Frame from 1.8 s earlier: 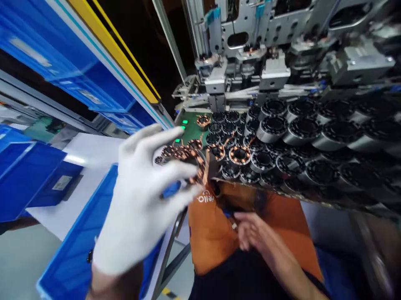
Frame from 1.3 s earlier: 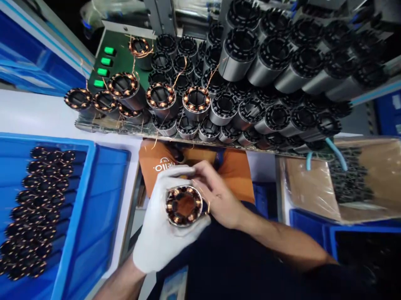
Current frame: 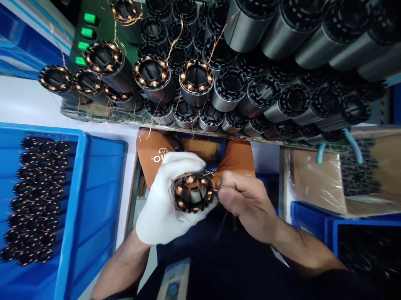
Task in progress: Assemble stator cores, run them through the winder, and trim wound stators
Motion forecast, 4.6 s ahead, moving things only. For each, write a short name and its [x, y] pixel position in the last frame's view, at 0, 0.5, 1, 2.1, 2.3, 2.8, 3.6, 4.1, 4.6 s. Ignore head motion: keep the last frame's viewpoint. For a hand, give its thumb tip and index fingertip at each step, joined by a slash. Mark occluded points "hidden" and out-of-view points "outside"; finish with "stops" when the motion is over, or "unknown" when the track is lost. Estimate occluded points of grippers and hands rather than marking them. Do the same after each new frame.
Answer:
copper-wound stator: [193, 193] [195, 175] [174, 176] [195, 210] [198, 205] [205, 224] [221, 205] [221, 211] [224, 215]
left hand: [217, 207]/[200, 170] [197, 169]/[202, 163] [201, 176]/[189, 166] [210, 208]/[207, 197] [204, 198]/[205, 190] [216, 216]/[215, 203] [235, 215]/[234, 205] [228, 215]/[232, 212] [230, 221]/[232, 205]
right hand: [210, 194]/[229, 208] [218, 200]/[237, 215] [225, 225]/[240, 234] [229, 202]/[222, 199] [228, 186]/[219, 189] [227, 211]/[237, 218] [245, 200]/[250, 211] [238, 209]/[259, 222] [240, 214]/[252, 224]

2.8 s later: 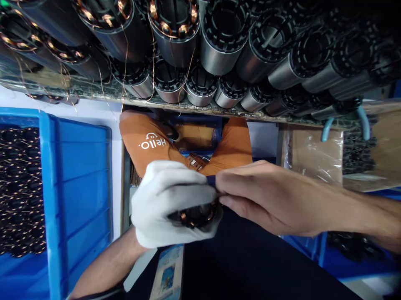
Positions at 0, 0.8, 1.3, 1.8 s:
copper-wound stator: [197, 212] [216, 190] [216, 196] [219, 200]
left hand: [210, 202]/[208, 189] [231, 200]/[230, 190] [223, 200]/[228, 197] [226, 206]/[228, 190]
right hand: [221, 197]/[233, 205] [243, 184]/[248, 195] [234, 194]/[257, 206] [236, 199]/[250, 208]

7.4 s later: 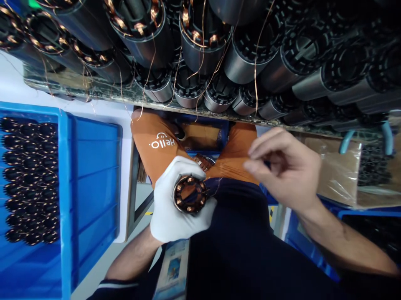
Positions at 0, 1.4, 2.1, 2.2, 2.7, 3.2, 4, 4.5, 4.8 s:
copper-wound stator: [190, 194] [228, 184] [243, 198] [235, 191] [241, 200] [258, 200] [232, 184] [212, 180] [199, 187]
wire cutters with light blue handles: [367, 136] [367, 136] [367, 136] [367, 136] [367, 136] [367, 136] [367, 127] [396, 209] [248, 190]
right hand: [231, 168]/[240, 170] [245, 196]/[250, 200] [254, 215]/[268, 211] [251, 201]/[268, 209] [259, 219]/[268, 220] [289, 231]/[280, 220] [387, 116]/[381, 119] [324, 195]/[326, 178] [238, 198]/[226, 174]

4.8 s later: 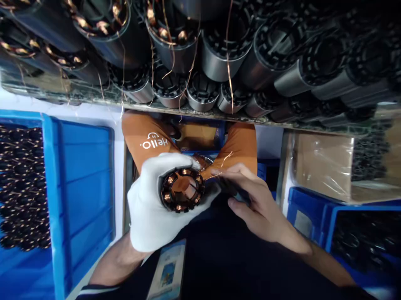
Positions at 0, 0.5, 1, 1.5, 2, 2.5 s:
copper-wound stator: [182, 189] [175, 198] [181, 163] [197, 187] [195, 189] [200, 184]
wire cutters with light blue handles: [234, 191] [214, 187] [199, 157] [219, 164] [227, 195] [226, 189]
left hand: [210, 188]/[189, 161] [199, 193]/[175, 172] [193, 164]/[182, 156] [192, 211]/[193, 183] [213, 204]/[206, 189] [213, 193]/[202, 182]
right hand: [226, 199]/[212, 175] [215, 197]/[195, 170] [190, 164]/[192, 168] [200, 207]/[198, 174] [238, 194]/[203, 179] [234, 189]/[206, 173]

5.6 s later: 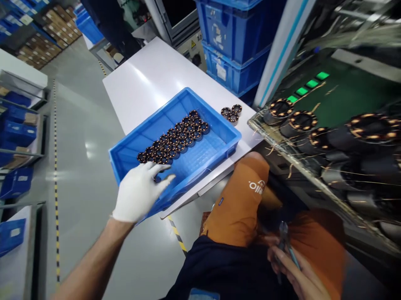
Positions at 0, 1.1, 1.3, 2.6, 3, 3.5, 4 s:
copper-wound stator: [370, 133] [321, 197] [257, 230] [286, 260] [310, 286] [308, 281] [322, 284]
wire cutters with light blue handles: [285, 243] [313, 277] [319, 282] [325, 254] outside outside outside
left hand: [175, 177]/[171, 172] [363, 240]/[353, 215] [310, 264]/[309, 243] [311, 286]/[329, 271] outside outside outside/[338, 295]
right hand: [275, 250]/[265, 241] [301, 280]/[292, 253] [310, 289]/[302, 246] [328, 277]/[303, 264] outside outside outside/[357, 292]

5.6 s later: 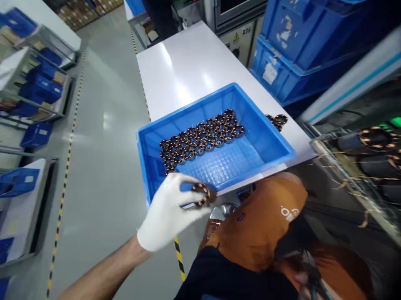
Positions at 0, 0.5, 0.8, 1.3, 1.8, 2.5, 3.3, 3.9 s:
copper-wound stator: [203, 196] [181, 170] [182, 168] [184, 169] [184, 169] hidden hidden hidden
copper-wound stator: hidden hidden hidden [391, 144] outside outside outside outside
wire cutters with light blue handles: hidden hidden hidden [311, 298] outside outside outside outside
left hand: [210, 207]/[205, 203] [186, 176]/[180, 172] [184, 173]/[177, 171] [374, 182]/[395, 158] unknown

